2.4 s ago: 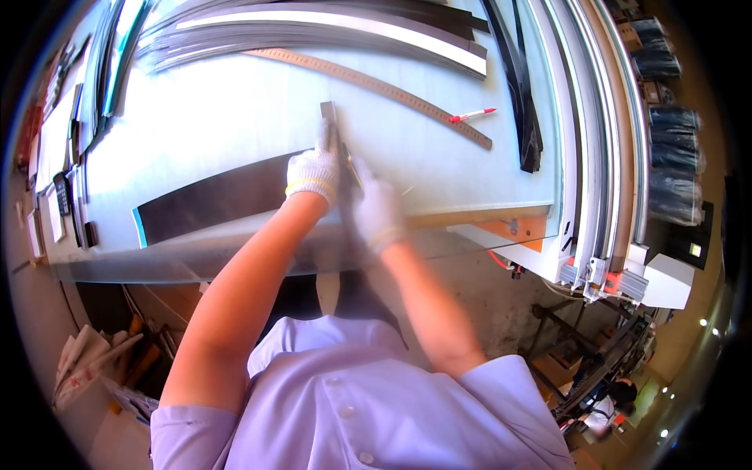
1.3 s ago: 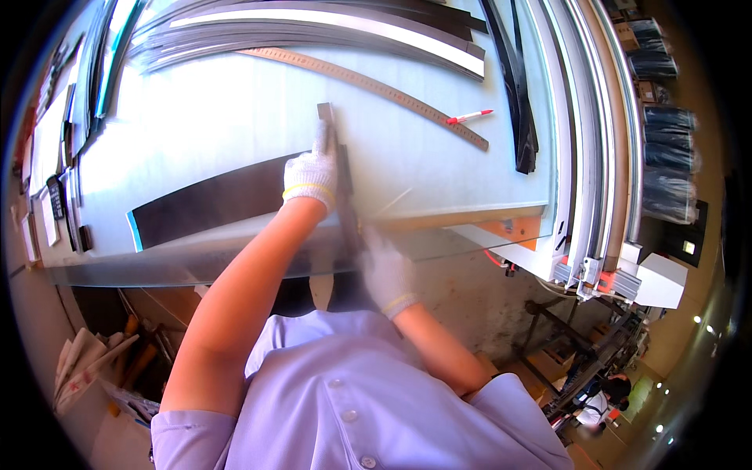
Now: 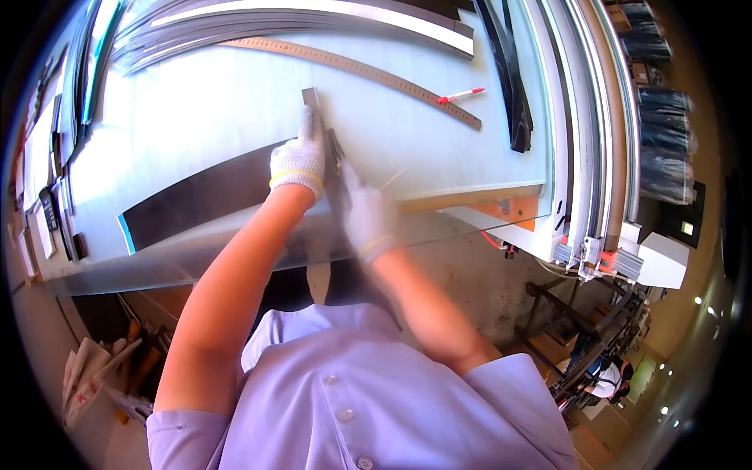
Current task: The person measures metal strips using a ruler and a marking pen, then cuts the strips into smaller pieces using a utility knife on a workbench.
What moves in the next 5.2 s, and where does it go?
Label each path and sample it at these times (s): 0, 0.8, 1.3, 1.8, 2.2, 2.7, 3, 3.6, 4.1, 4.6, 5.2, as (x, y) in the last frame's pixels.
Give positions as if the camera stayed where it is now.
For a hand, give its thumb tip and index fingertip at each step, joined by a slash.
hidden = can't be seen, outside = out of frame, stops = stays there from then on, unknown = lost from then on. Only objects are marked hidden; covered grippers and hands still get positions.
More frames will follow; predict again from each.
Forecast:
wide dark strip with blue end: (219, 192) (219, 192) (219, 192) (219, 192) (219, 192) (219, 192) (219, 192) (219, 192) (219, 192) (219, 192) (216, 247)
short metal straightedge: (320, 162) (320, 162) (320, 162) (320, 162) (320, 162) (320, 162) (320, 162) (320, 162) (316, 178) (347, 124) (383, 126)
yellow and black utility knife: (341, 161) (481, 194) stops
bunch of thin dark offcuts: hidden (354, 142) (352, 145) (358, 193) (358, 258) (273, 370) (296, 423) hidden hidden hidden hidden
left hand: (305, 171)/(310, 113) (325, 200)/(339, 139) (343, 161)/(327, 111) (352, 264)/(356, 265) (366, 257)/(370, 251) (277, 364)/(282, 357) (292, 416)/(292, 413) (270, 398)/(274, 394) (191, 305)/(182, 299) (197, 234)/(167, 217) (173, 282)/(175, 275)
right hand: (348, 195)/(348, 163) (399, 199)/(401, 168) (357, 159)/(358, 140) (372, 199)/(372, 198) (374, 268)/(370, 262) (302, 359)/(295, 352) (301, 382)/(296, 377) (306, 377)/(306, 368) (322, 216)/(346, 195) (374, 162)/(380, 149) (225, 240)/(215, 218)

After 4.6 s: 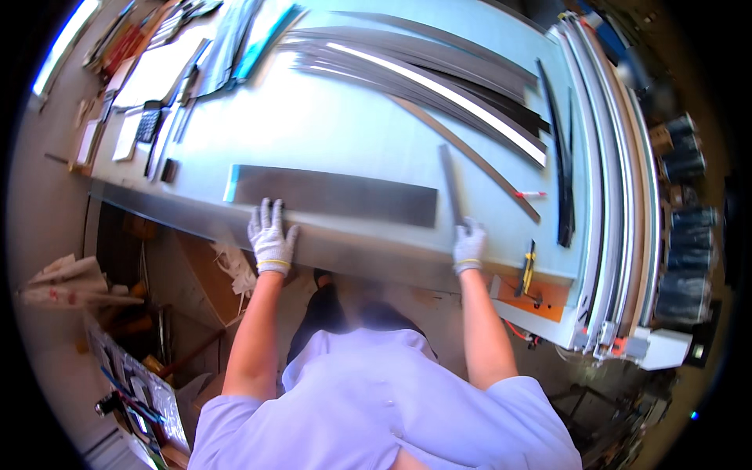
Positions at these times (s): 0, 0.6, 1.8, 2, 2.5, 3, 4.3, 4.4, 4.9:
wide dark strip with blue end: (335, 194) (305, 246) (359, 211) stops
short metal straightedge: (454, 190) (485, 194) stops
long graduated steel ruler: (472, 154) (472, 154) (472, 154) (472, 154) (472, 154) (472, 203) (427, 189) (414, 186) (368, 213)
red and white marking pen: (530, 195) (530, 195) (530, 195) (530, 195) (533, 197) (521, 294) (491, 262) (471, 244) (405, 237)
yellow and black utility knife: (526, 269) (526, 269) (542, 264) (550, 268) stops
left hand: (295, 228)/(277, 200) (240, 259)/(242, 256) (296, 185)/(294, 160) (316, 215)/(309, 184) (314, 213)/(308, 183) (316, 212)/(310, 182) (317, 209)/(307, 181) (315, 206)/(305, 180) (279, 212)/(272, 185)
right hand: (458, 228)/(464, 219) (323, 242)/(322, 221) (530, 273)/(547, 269) (540, 221)/(544, 208) (531, 198)/(530, 192) (510, 303)/(515, 290) (481, 266)/(488, 254) (461, 252)/(467, 239) (394, 252)/(398, 232)

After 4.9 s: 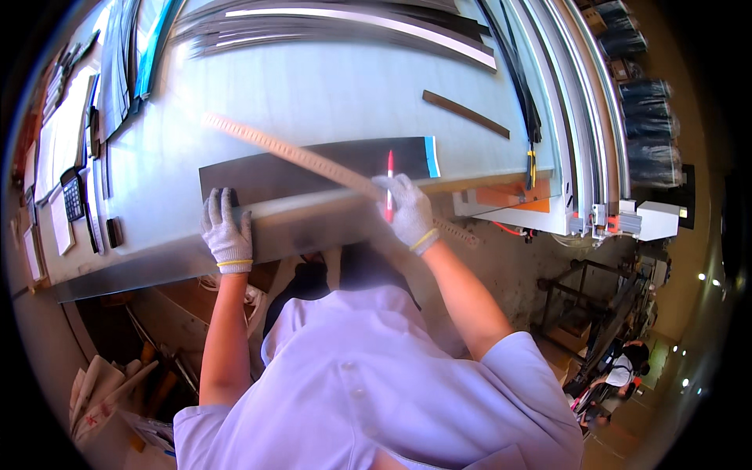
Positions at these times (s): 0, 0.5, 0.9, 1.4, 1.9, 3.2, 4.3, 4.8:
long graduated steel ruler: (343, 175) (348, 167) (333, 157) (333, 158) (333, 160) (339, 167) stops
red and white marking pen: (390, 186) (401, 155) (392, 141) (396, 144) (404, 148) (317, 158) (311, 161) (395, 180)
right hand: (382, 204)/(378, 182) (395, 174)/(389, 156) (389, 159)/(381, 142) (389, 164)/(386, 141) (392, 161)/(393, 142) (291, 153)/(295, 153) (290, 154)/(293, 154) (377, 169)/(375, 170)

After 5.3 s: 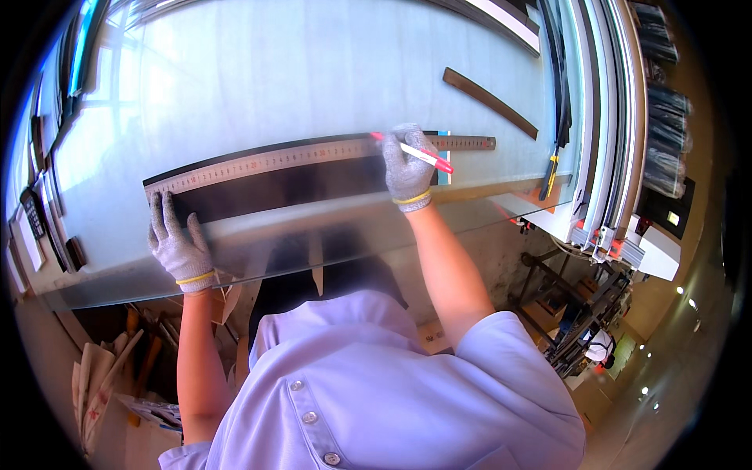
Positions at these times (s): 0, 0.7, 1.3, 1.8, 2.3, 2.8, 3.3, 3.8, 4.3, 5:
long graduated steel ruler: (323, 152) (323, 152) (323, 152) (325, 142) (333, 133) (337, 149) (324, 163) stops
red and white marking pen: (412, 152) (403, 154) (406, 186) (471, 144) (472, 144) (476, 162) (476, 161) (476, 164) (358, 221) (289, 219)
left hand: (187, 213)/(164, 190) (186, 214)/(163, 192) (185, 213)/(162, 192) (191, 211)/(165, 189) (210, 236)/(179, 214) (214, 235)/(188, 212) stops
right hand: (384, 135)/(386, 138) (375, 137)/(379, 141) (389, 174)/(386, 156) (466, 148)/(461, 126) (475, 150)/(467, 134) (481, 169)/(470, 145) (481, 168)/(469, 146) (479, 171)/(469, 147) (337, 207)/(325, 188) (262, 207)/(262, 203)

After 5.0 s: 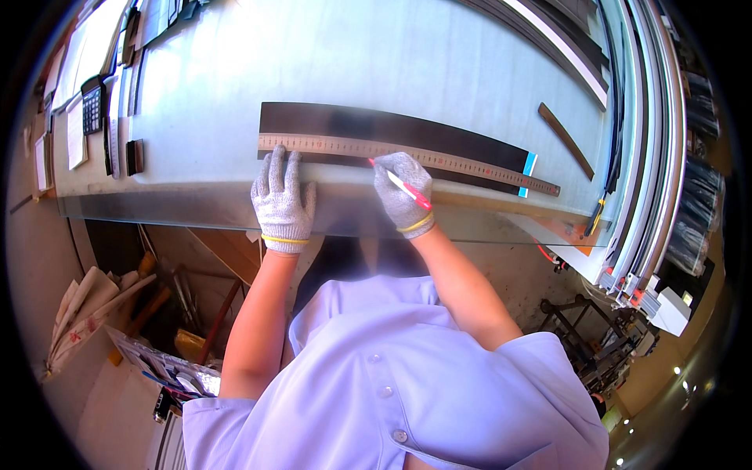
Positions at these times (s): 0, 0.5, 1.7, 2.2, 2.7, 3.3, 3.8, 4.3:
wide dark strip with blue end: (399, 141) (399, 141) (399, 141) (399, 141) (399, 141) (399, 141) (399, 141) (383, 148)
long graduated steel ruler: (418, 155) (418, 155) (418, 155) (418, 155) (418, 155) (421, 148) (485, 175) (500, 178)
red and white marking pen: (401, 184) (401, 184) (502, 200) (501, 198) (540, 197) (541, 193) (569, 228) (570, 228)
right hand: (378, 167)/(380, 163) (379, 167)/(380, 165) (477, 182)/(475, 181) (474, 181)/(474, 180) (520, 178)/(529, 164) (532, 186)/(531, 171) (563, 224)/(563, 207) (563, 222)/(562, 206)

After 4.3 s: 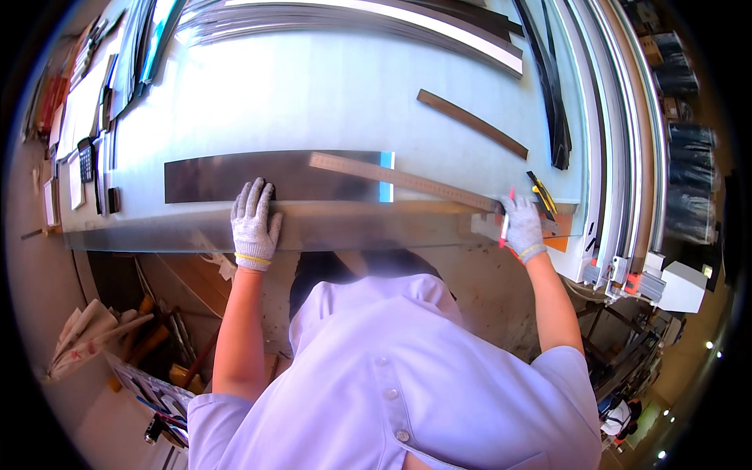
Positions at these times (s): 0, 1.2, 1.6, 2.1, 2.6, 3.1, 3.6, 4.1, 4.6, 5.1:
wide dark strip with blue end: (277, 175) (273, 175) (273, 175) (273, 175) (247, 151) (245, 151) (246, 158) (256, 151) (262, 146) (262, 146)
short metal straightedge: (475, 122) (475, 122) (475, 122) (475, 121) (481, 124) (485, 122) (325, 132) (261, 131) stops
long graduated steel ruler: (425, 186) (436, 137) (439, 123) stops
red and white marking pen: (508, 219) (491, 196) (489, 183) (470, 161) stops
left hand: (276, 213)/(268, 184) (278, 208)/(269, 182) (280, 209)/(270, 183) (279, 211)/(269, 184) (253, 176)/(241, 160) (255, 171)/(242, 156) (261, 164)/(253, 151) (265, 147)/(252, 128) (272, 150)/(255, 120) (273, 150)/(254, 121)
right hand: (510, 217)/(503, 199) (497, 197)/(496, 179) (495, 185)/(496, 167) (511, 149)/(513, 132) (512, 153)/(518, 141) (516, 149)/(519, 144) (362, 181)/(359, 182) (313, 195)/(308, 170) stops

